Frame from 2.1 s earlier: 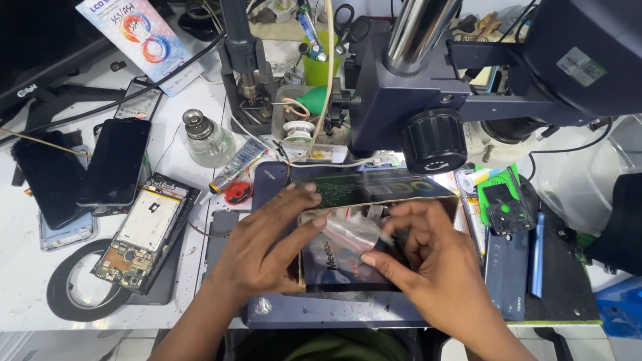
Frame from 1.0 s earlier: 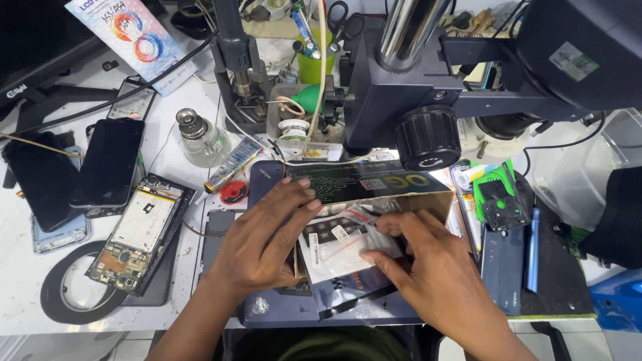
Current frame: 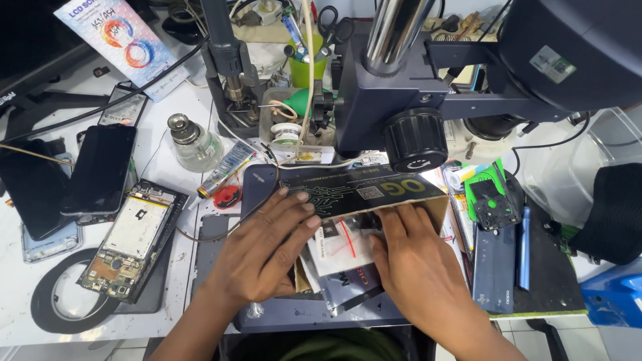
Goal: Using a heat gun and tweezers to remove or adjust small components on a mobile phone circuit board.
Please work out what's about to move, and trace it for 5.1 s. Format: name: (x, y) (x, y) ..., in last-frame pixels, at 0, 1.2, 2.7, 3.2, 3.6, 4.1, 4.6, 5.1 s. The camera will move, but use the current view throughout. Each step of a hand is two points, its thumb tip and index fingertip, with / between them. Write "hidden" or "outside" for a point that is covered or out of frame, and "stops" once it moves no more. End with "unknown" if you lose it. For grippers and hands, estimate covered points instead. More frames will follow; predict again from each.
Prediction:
small clear plastic component strip: hidden hidden (454, 230) (416, 238) (406, 242) (365, 215) (344, 214) (350, 225)
left hand: (306, 295)/(313, 220) (306, 272)/(326, 240) unknown
right hand: (375, 239)/(378, 209) (391, 222)/(396, 224) (473, 221)/(473, 201) (436, 234)/(423, 218) (408, 246)/(415, 228) (384, 220)/(384, 220) (360, 228)/(368, 193) (354, 225)/(353, 227)

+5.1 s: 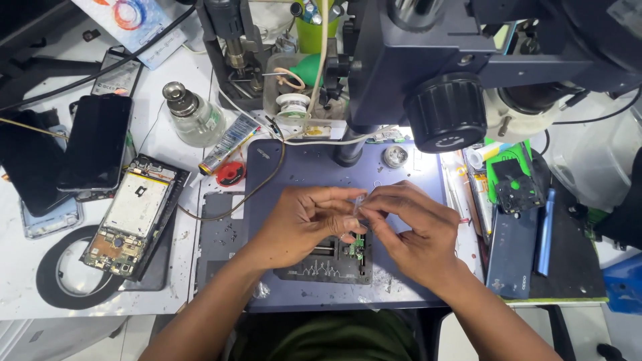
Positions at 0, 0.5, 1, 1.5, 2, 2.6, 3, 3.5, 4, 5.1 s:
small clear plastic component strip: (358, 206) (355, 202) (350, 203) (330, 192) (328, 192) (336, 188) (334, 188) (333, 174) hidden hidden
tiny metal connector component: hidden hidden hidden hidden hidden hidden (349, 206) (374, 185) hidden (385, 217)
left hand: (358, 225)/(363, 194) (355, 221)/(360, 191) (349, 205)/(356, 183) (328, 179)/(333, 160) (325, 173)/(317, 149) (344, 187)/(339, 164) (335, 180)/(330, 162) (334, 182)/(330, 150) (275, 163)/(290, 155) (306, 218)/(297, 206)
right hand: (362, 206)/(361, 208) (364, 201)/(361, 188) (361, 212)/(352, 211) (346, 241)/(342, 238) (351, 230)/(351, 225) (354, 207)/(344, 180) (351, 212)/(350, 217) (381, 186)/(375, 189) (355, 206)/(365, 195) (387, 226)/(389, 218)

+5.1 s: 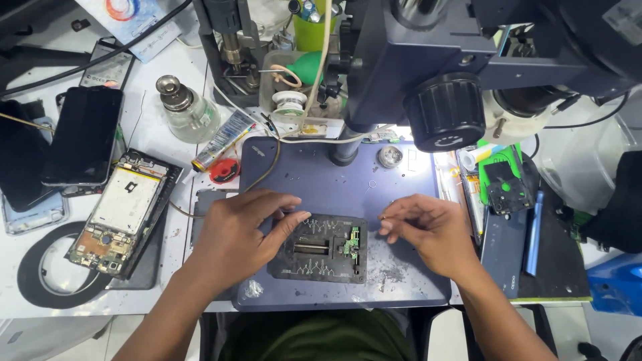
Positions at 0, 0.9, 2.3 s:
tiny metal connector component: (381, 218) (364, 225) (356, 232)
left hand: (303, 217)/(294, 205) (317, 223)/(313, 210) (312, 219)/(303, 205)
right hand: (383, 226)/(385, 219) (367, 232)/(360, 228) (383, 237)/(361, 234)

